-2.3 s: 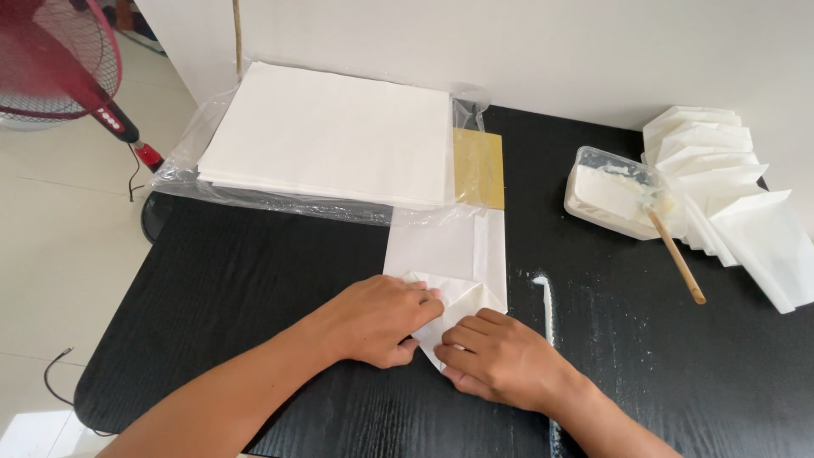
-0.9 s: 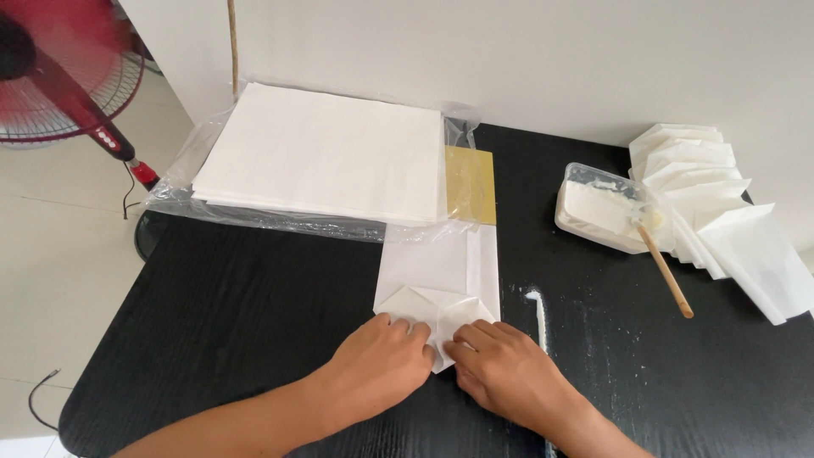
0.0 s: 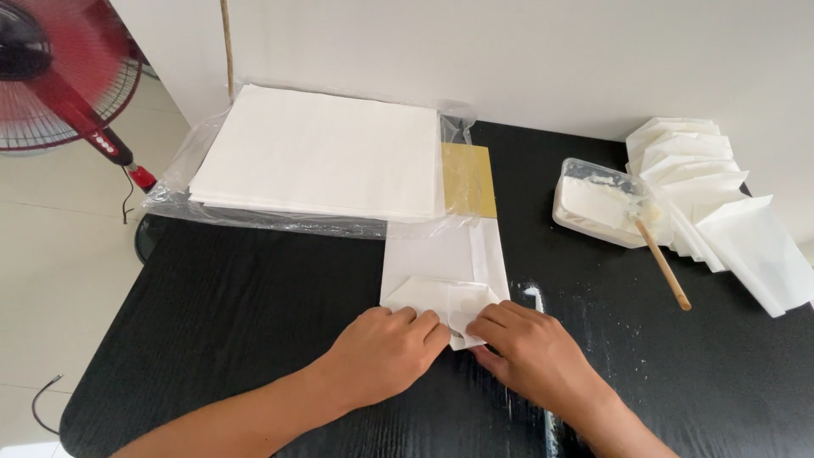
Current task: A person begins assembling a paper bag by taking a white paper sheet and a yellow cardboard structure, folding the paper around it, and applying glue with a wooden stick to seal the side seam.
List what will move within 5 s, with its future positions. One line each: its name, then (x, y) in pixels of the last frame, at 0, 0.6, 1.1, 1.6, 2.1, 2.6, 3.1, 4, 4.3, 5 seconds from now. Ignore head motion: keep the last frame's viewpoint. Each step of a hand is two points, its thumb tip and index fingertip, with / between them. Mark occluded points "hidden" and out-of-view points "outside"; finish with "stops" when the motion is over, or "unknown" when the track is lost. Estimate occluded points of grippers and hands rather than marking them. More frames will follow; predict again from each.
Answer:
left hand: (426, 329)/(419, 347) (413, 341)/(403, 365) (409, 336)/(401, 359) (414, 316)/(424, 311) (419, 324)/(430, 322) (435, 340)/(416, 347) (431, 330)/(413, 338) (442, 311)/(419, 260) (440, 316)/(434, 292) (424, 324)/(430, 317)
right hand: (478, 351)/(473, 336) (473, 351)/(469, 350) (472, 351)/(465, 346) (484, 329)/(475, 318) (498, 332)/(490, 326) (468, 352)/(473, 351) (461, 337)/(469, 342) (453, 318)/(476, 283) (454, 319)/(460, 288) (466, 331)/(459, 316)

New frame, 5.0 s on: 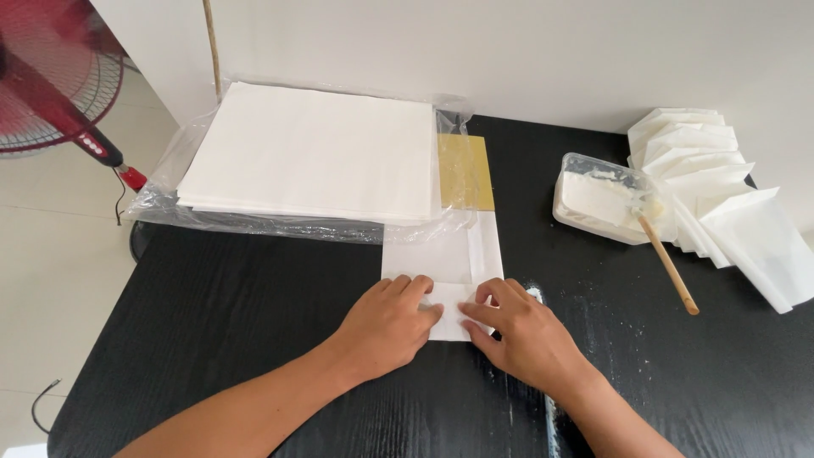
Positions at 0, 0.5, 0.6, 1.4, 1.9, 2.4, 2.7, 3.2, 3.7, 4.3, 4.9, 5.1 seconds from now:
white paper bag folded around yellow cardboard: (443, 272) (441, 274) (442, 274) (440, 279) (425, 288) (441, 299) (449, 305) stops
wooden glue stick brush: (666, 263) (666, 263) (666, 263) (666, 263) (759, 256) (777, 253) (760, 210) (620, 231) (573, 265) (641, 267) (599, 309) (625, 319)
left hand: (425, 320)/(432, 313) (433, 321)/(444, 288) (430, 317)/(437, 279) (424, 309)/(430, 285) (416, 297)/(410, 300) (434, 303)/(420, 302) (435, 304)/(431, 299) (429, 308)/(429, 305) stops
right hand: (468, 326)/(461, 311) (470, 320)/(456, 294) (481, 314)/(470, 287) (687, 269)/(699, 233) (701, 240)/(698, 231) (718, 233)/(704, 231) (743, 196)/(705, 204) (540, 251)/(538, 249) (503, 280)/(505, 280) (537, 275)/(544, 271) (493, 291)/(520, 290) (505, 285)/(535, 282)

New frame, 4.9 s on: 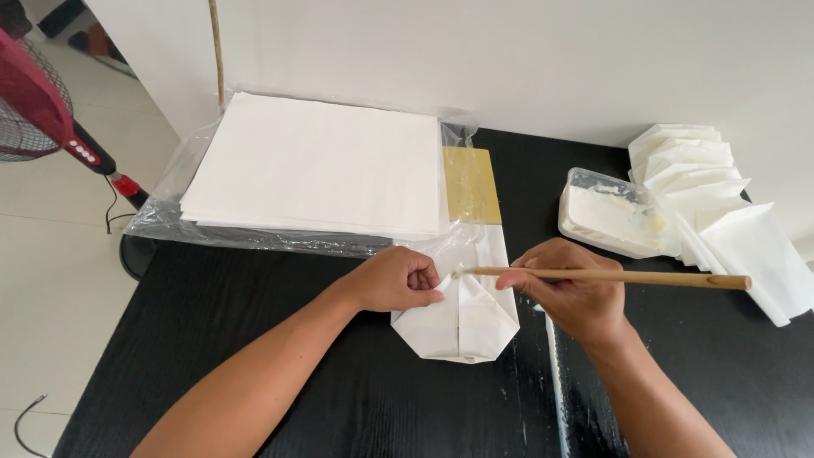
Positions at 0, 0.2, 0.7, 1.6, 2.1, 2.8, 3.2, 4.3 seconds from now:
wooden glue stick brush: (600, 276) (623, 282) (592, 273) (581, 261) (601, 284) (581, 269) (641, 253) (575, 243)
right hand: (498, 272)/(524, 271) (510, 266)/(537, 262) (497, 275)/(522, 271) (500, 275)/(516, 276) (501, 274)/(517, 276) (499, 268)/(511, 269) (538, 258)/(537, 259) (514, 267)/(516, 270)

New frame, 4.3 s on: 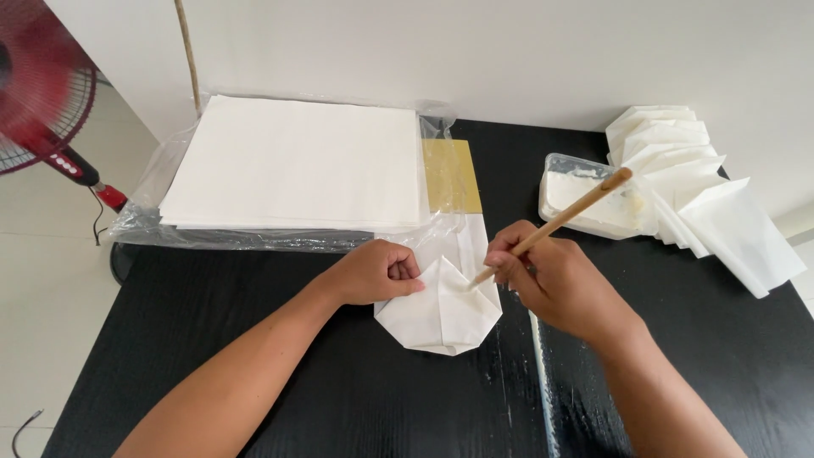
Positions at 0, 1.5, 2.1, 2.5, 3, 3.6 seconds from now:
wooden glue stick brush: (549, 229) (614, 207) (556, 232) (593, 221) (597, 246) (572, 269)
left hand: (416, 288)/(415, 283) (410, 299)/(421, 279) (408, 304)/(422, 279) (404, 319)/(405, 302) (402, 318)/(399, 308) (403, 319)/(399, 309)
right hand: (491, 257)/(494, 259) (521, 248)/(522, 234) (479, 267)/(491, 256) (492, 262)/(504, 248) (483, 268)/(501, 257) (468, 274)/(490, 266)

